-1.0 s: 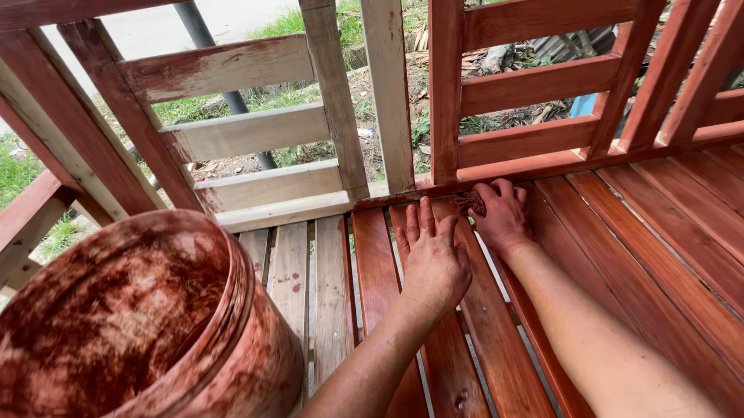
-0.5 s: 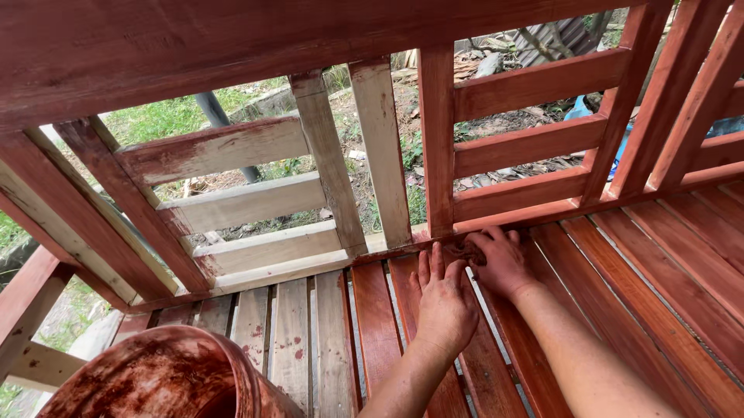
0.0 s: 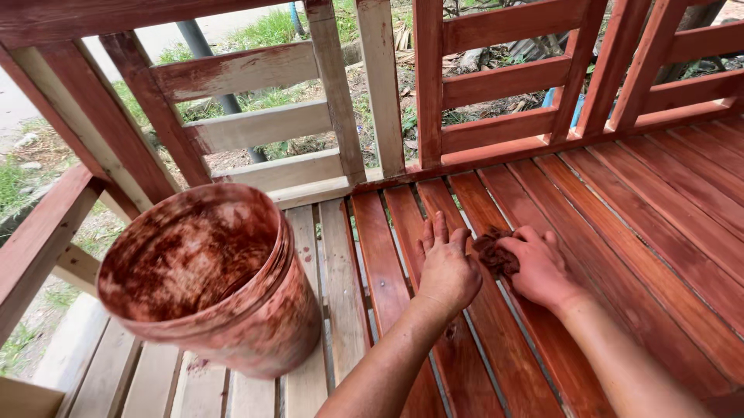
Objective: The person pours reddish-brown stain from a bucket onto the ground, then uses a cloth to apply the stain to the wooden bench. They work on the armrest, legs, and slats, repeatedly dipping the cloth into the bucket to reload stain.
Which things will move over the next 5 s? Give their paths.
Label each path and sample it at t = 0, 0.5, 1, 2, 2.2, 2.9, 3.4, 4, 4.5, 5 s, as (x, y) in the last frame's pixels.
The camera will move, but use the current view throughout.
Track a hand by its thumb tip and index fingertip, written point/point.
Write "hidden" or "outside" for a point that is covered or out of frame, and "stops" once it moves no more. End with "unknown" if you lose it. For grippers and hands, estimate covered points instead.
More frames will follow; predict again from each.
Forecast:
stain-smeared plastic bucket: (219, 284) (219, 284) (247, 278) (490, 169) (500, 170) (491, 199) (496, 211) (494, 211) (496, 226) (496, 190)
stain-soaked reddish-brown cloth: (496, 253) (482, 299) (358, 292) (561, 216) (564, 228) (532, 185) (500, 190) (474, 188) (459, 184) (500, 177)
left hand: (468, 262)/(464, 234) (424, 284)/(428, 233) (187, 226)/(199, 215) (447, 177)/(427, 122) (458, 174)/(440, 127) (441, 184)/(437, 148) (452, 203)/(437, 164) (445, 211)/(434, 174) (443, 233)/(439, 177) (458, 194)/(439, 161)
right hand: (518, 272)/(500, 246) (480, 315)/(481, 282) (337, 291)/(318, 233) (540, 195)/(553, 169) (545, 213)/(559, 186) (539, 197)/(569, 142) (508, 194)/(525, 162) (480, 159)/(482, 150) (454, 159)/(460, 151) (491, 151)/(488, 133)

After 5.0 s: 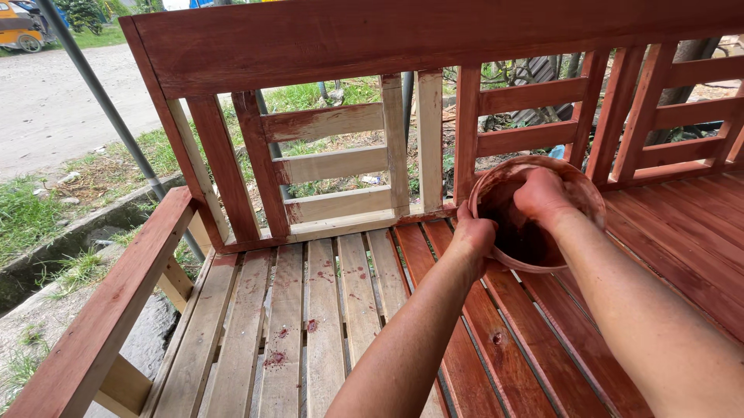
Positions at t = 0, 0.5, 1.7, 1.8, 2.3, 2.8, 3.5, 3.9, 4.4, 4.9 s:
stain-smeared plastic bucket: (532, 216) (487, 200) stops
stain-soaked reddish-brown cloth: (525, 215) (512, 149) (496, 118) (495, 122) (485, 119) (490, 134) (388, 183) (346, 253) (344, 273) (344, 263)
left hand: (496, 224)/(475, 199) (477, 158)/(448, 176) (495, 94)/(464, 108) (504, 93)/(470, 99) (488, 104)/(478, 103) (476, 110)/(472, 123) (408, 202)/(384, 149) (345, 238)/(336, 218) (321, 233)/(319, 225) (299, 209)/(310, 208)
right hand: (518, 193)/(514, 179) (540, 140)/(532, 117) (513, 89)/(483, 104) (505, 93)/(487, 104) (496, 99)/(491, 107) (490, 109)/(488, 120) (390, 177)/(381, 168) (370, 227)/(366, 213) (351, 260)/(357, 252) (371, 258)/(366, 247)

